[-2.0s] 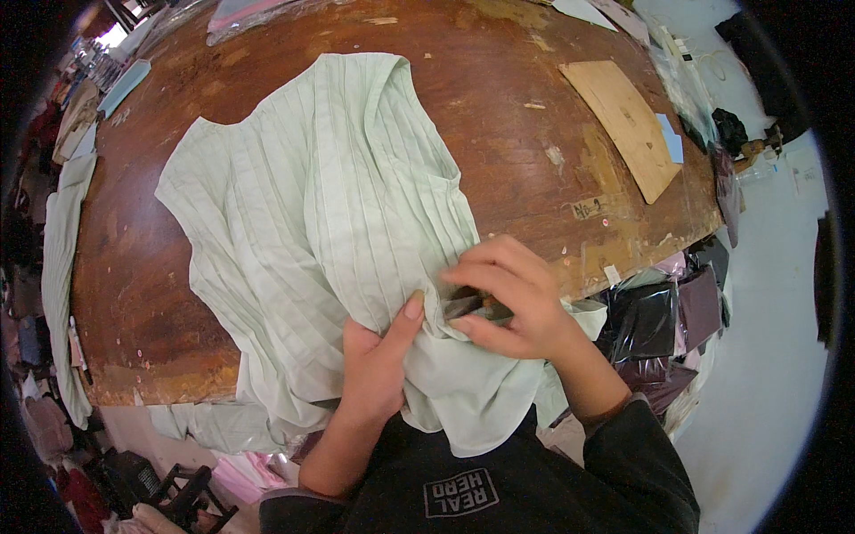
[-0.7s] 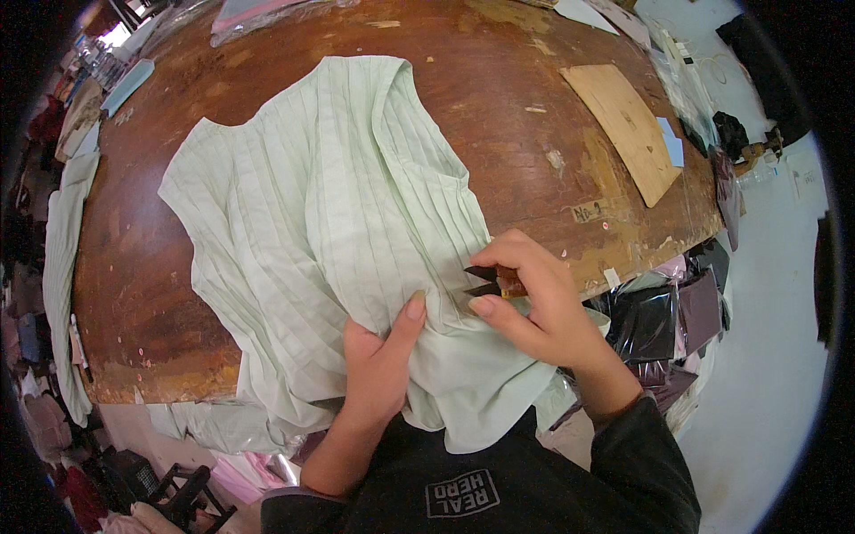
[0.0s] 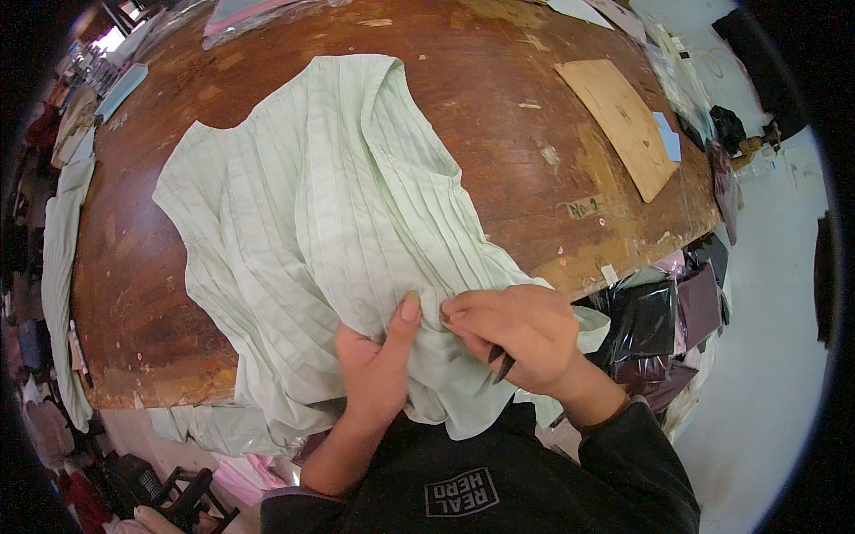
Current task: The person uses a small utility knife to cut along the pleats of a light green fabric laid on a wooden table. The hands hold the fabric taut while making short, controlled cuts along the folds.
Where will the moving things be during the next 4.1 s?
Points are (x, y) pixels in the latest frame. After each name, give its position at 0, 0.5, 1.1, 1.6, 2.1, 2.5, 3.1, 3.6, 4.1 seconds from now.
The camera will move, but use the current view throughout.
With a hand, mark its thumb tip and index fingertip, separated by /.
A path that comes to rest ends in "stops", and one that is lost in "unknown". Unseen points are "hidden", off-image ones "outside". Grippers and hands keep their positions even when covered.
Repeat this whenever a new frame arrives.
yellow-handled thread snips: (501, 360) (524, 344) (498, 368) (499, 283) (453, 306) (446, 312) (447, 318) (449, 316) hidden
right hand: (465, 335)/(460, 317) (475, 324)/(484, 312) (456, 330)/(464, 329) (467, 311)/(480, 275) (457, 319)/(452, 288) (455, 319)/(449, 294) stops

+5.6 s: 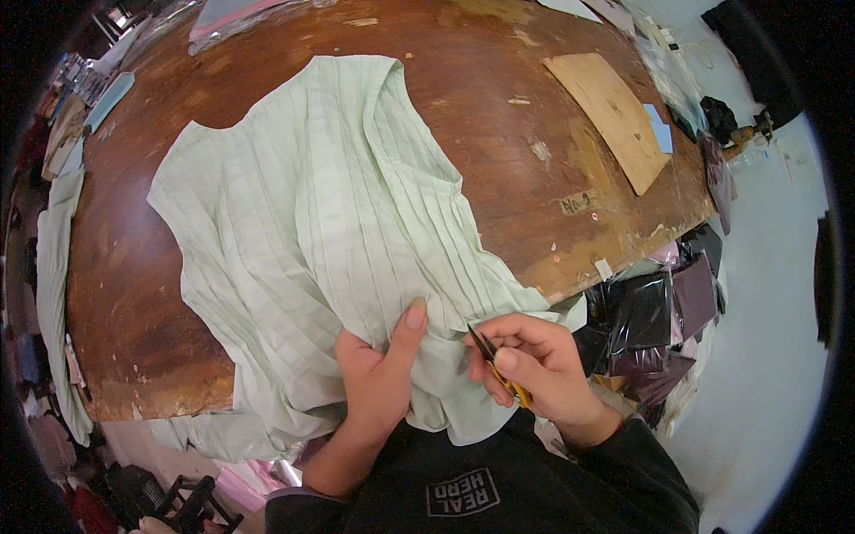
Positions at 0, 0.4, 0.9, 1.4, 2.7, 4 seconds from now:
yellow-handled thread snips: (500, 368) (495, 368) (489, 365) (488, 367) (484, 361) (499, 307)
right hand: (499, 356)/(469, 339) (486, 352)/(461, 346) (481, 350)/(456, 344) (481, 348)/(456, 345) (468, 342)/(455, 338) (479, 329)/(481, 286)

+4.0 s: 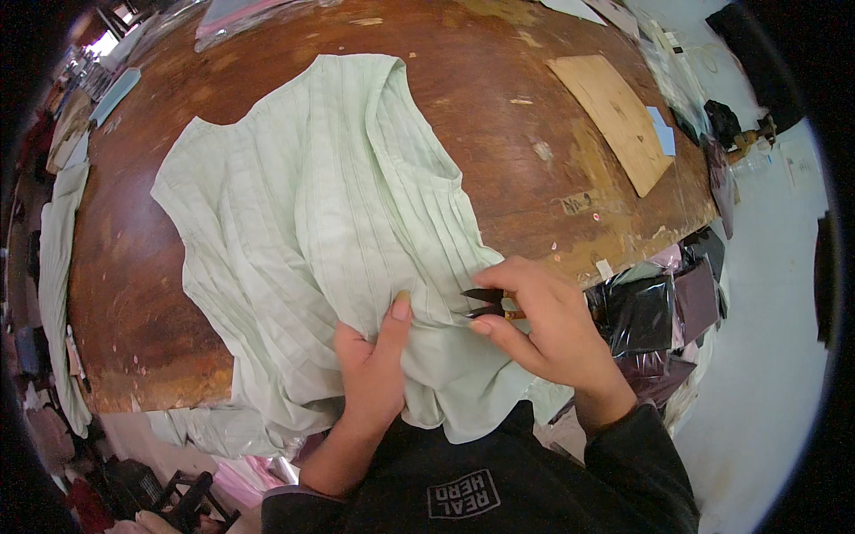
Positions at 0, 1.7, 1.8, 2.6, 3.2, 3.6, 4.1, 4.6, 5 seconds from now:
light green pleated sleeveless garment: (330, 240) (330, 245) (331, 247) (330, 242) (335, 242) (336, 243) (336, 242) (334, 244) (346, 220)
yellow-handled thread snips: (496, 304) (513, 383) (512, 387) (476, 386) (478, 379) (476, 377) (475, 377) (504, 354) (548, 238)
left hand: (399, 300)/(391, 274) (397, 311)/(381, 278) (397, 312)/(381, 280) (400, 312)/(382, 281) (405, 315)/(385, 281) (405, 317)/(381, 281) (406, 318)/(382, 281) (395, 311)/(366, 278) (331, 246)/(298, 207)
right hand: (476, 326)/(479, 284) (511, 358)/(484, 348) (509, 358)/(478, 356) (482, 343)/(441, 357) (481, 340)/(445, 353) (475, 342)/(447, 352) (467, 344)/(445, 352) (507, 353)/(495, 323) (538, 276)/(551, 217)

